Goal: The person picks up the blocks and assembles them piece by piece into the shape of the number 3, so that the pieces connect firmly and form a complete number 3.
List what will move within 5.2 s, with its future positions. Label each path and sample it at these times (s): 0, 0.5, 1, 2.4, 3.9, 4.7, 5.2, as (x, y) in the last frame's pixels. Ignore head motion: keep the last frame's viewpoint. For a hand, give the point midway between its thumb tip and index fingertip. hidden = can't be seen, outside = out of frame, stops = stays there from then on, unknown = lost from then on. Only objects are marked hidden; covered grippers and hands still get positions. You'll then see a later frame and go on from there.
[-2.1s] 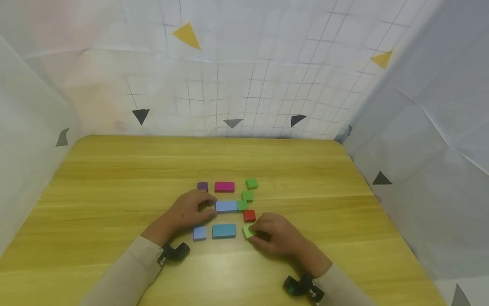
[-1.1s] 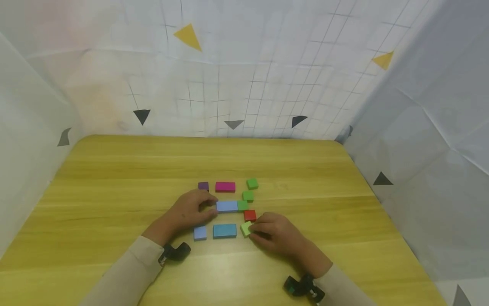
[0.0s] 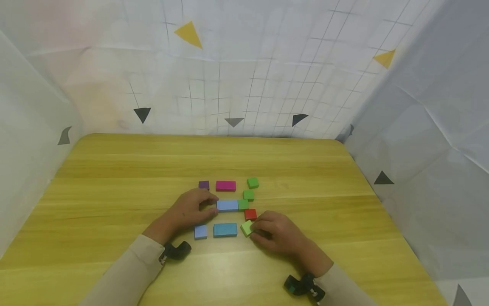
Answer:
right hand: (257, 234) (258, 235) (258, 232) (235, 232) (238, 235) stops

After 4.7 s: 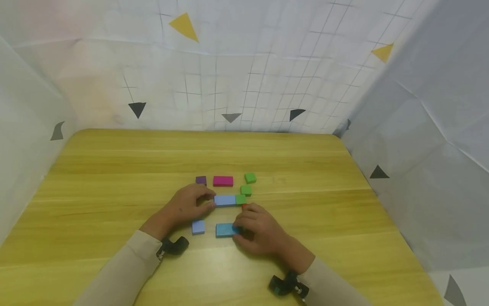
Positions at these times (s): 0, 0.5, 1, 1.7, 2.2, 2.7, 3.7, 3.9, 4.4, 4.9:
left hand: (220, 201) (220, 201) (220, 201) (220, 200) (220, 200) (220, 200) (216, 198) (215, 199) (205, 212) (208, 226)

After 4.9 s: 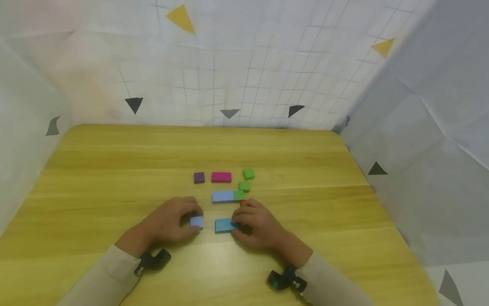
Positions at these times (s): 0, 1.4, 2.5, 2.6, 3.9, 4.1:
light blue square block: (196, 223) (198, 222) (204, 222) stops

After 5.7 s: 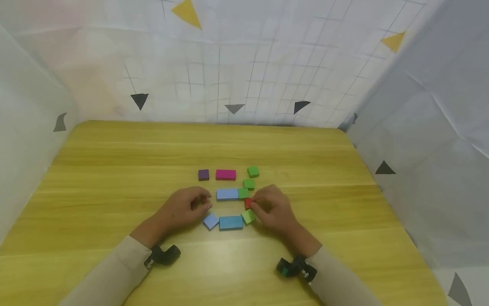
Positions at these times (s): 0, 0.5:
right hand: (257, 203) (267, 184)

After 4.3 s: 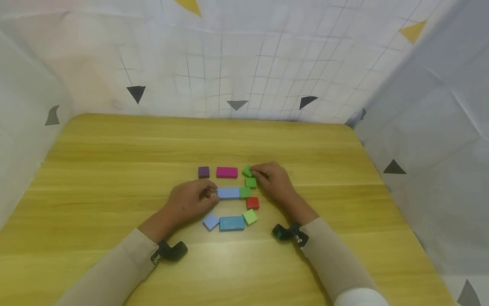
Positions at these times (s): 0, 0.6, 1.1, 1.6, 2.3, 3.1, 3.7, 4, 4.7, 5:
magenta rectangular block: (227, 173) (227, 173) (227, 173) (227, 173) (227, 173) (227, 173) (228, 173) (231, 169) (236, 166) (235, 166)
dark purple square block: (204, 172) (204, 172) (204, 172) (204, 172) (204, 172) (209, 170) (210, 171) (213, 168) stops

